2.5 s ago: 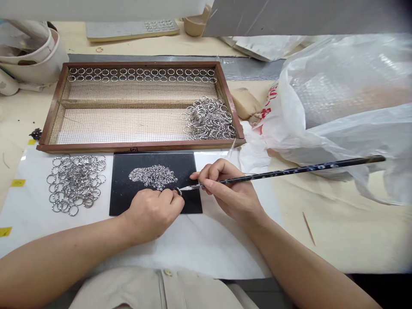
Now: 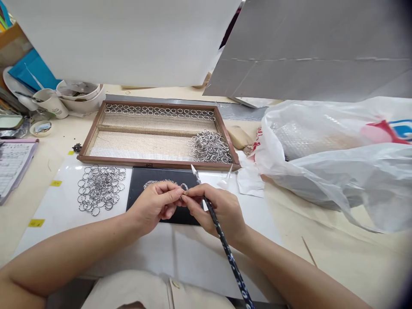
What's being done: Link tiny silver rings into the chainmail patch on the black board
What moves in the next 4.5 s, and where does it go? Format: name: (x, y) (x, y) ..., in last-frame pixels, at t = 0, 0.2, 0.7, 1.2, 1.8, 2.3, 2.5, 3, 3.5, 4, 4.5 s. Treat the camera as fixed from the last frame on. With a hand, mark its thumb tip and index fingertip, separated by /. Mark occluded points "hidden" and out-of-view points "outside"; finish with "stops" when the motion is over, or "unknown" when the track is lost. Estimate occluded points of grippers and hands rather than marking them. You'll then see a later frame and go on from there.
long black patterned picker pen with white tip: (223, 240) (224, 244) (266, 195) (277, 203) (220, 237) (273, 213) (270, 199) (260, 195) (263, 192) (272, 199) (272, 199)
silver ring: (184, 188) (184, 196) (186, 210) (184, 205) (184, 206) (184, 204) (187, 214) (175, 185) (185, 202) (186, 203) (189, 210)
left hand: (184, 189)/(181, 197) (186, 195)/(181, 205) (185, 210)/(185, 219) (182, 206)/(184, 214) (182, 206)/(183, 214) (181, 205)/(182, 212) (186, 212)/(184, 221) (176, 185)/(174, 193) (184, 204)/(182, 210) (183, 203)/(182, 210) (187, 209)/(183, 218)
right hand: (185, 196)/(185, 201) (187, 202)/(188, 207) (201, 184)/(192, 183) (202, 190)/(201, 192) (192, 204)/(192, 205) (206, 188)/(195, 184) (203, 187)/(199, 188) (203, 188)/(206, 190) (204, 185)/(207, 189) (203, 188)/(206, 192) (203, 189)/(206, 193)

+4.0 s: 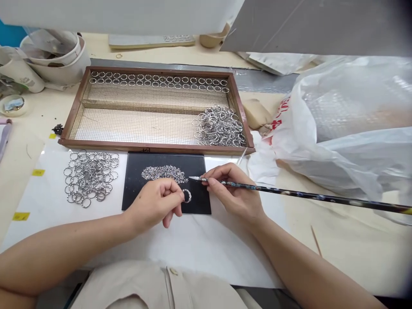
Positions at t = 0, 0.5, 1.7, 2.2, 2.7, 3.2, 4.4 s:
long black patterned picker pen with white tip: (300, 194) (299, 193) (306, 218) (307, 222) (306, 231) (306, 232) (307, 242)
right hand: (208, 177)/(212, 181) (207, 178)/(211, 183) (221, 198)/(224, 204) (219, 199)/(222, 205) (216, 200)/(219, 207) (215, 201)/(220, 207) (213, 203)/(216, 209)

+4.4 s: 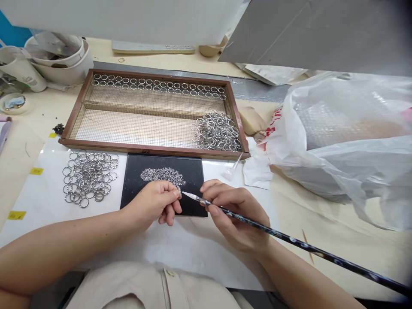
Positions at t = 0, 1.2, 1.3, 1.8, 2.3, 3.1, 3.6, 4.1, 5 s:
long black patterned picker pen with white tip: (297, 242) (285, 249) (286, 249) (282, 248) (301, 199) (297, 213) (296, 217) (297, 217) (301, 194)
right hand: (211, 205)/(214, 211) (208, 209)/(212, 214) (208, 210)/(211, 214) (207, 210)/(211, 214) (206, 182)/(209, 187) (215, 195)/(220, 201) (214, 200)/(217, 204) (212, 198)/(216, 204) (205, 181)/(209, 186)

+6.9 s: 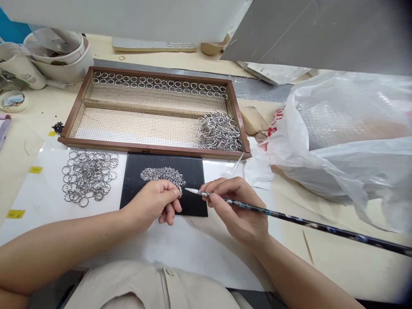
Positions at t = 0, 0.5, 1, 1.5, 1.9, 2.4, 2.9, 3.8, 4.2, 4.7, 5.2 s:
long black patterned picker pen with white tip: (298, 221) (300, 199) (299, 199) (297, 241) (262, 256) (250, 254) (247, 253) (246, 252) (247, 252) (298, 209) (299, 206)
right hand: (210, 193)/(215, 199) (204, 183)/(209, 189) (204, 183)/(209, 188) (216, 207)/(224, 216) (205, 215)/(209, 224) (203, 216)/(209, 232) (202, 215)/(206, 230) (201, 215)/(207, 230) (205, 217)/(213, 237) (214, 185)/(219, 190) (204, 184)/(210, 189)

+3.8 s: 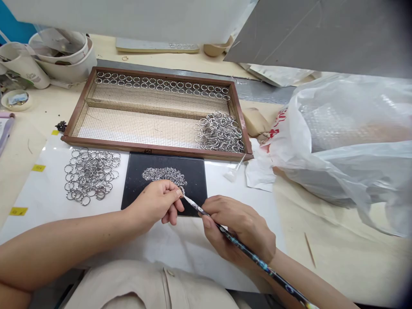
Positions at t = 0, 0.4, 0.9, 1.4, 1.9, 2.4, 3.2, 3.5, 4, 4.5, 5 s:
long black patterned picker pen with white tip: (248, 252) (250, 253) (302, 211) (303, 208) (300, 229) (271, 254) (259, 252) (258, 253) (257, 253) (276, 253) (308, 210)
right hand: (204, 215)/(209, 231) (207, 218)/(216, 238) (216, 185)/(222, 191) (206, 185)/(212, 190) (217, 194)/(224, 201) (210, 215)/(215, 223) (207, 215)/(211, 222) (206, 215)/(211, 223) (206, 215)/(210, 224) (213, 208)/(220, 217) (206, 183)/(212, 188)

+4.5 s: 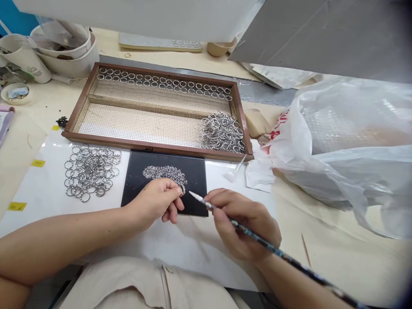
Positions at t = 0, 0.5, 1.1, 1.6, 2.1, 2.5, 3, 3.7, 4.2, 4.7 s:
long black patterned picker pen with white tip: (276, 251) (308, 209) (300, 245) (264, 248) (263, 247) (264, 247) (318, 240) (287, 247) (241, 228) (237, 228)
silver ring: (182, 190) (181, 189) (181, 190) (182, 189) (181, 189) (181, 189) (184, 189) (191, 184) (186, 171) (180, 169)
left hand: (180, 189)/(180, 200) (180, 189)/(180, 199) (180, 189)/(180, 199) (181, 189)/(180, 199) (180, 189)/(180, 200) (180, 188)/(180, 199) (184, 186)/(181, 197) (182, 188)/(184, 191) (181, 174)/(178, 182) (181, 170)/(174, 176)
right hand: (213, 206)/(221, 215) (206, 182)/(213, 187) (215, 199)/(224, 207) (209, 211)/(216, 220) (208, 211)/(214, 218) (208, 211)/(215, 218) (219, 188)/(227, 195) (211, 189)/(214, 194) (210, 188)/(205, 190) (212, 195)/(203, 184)

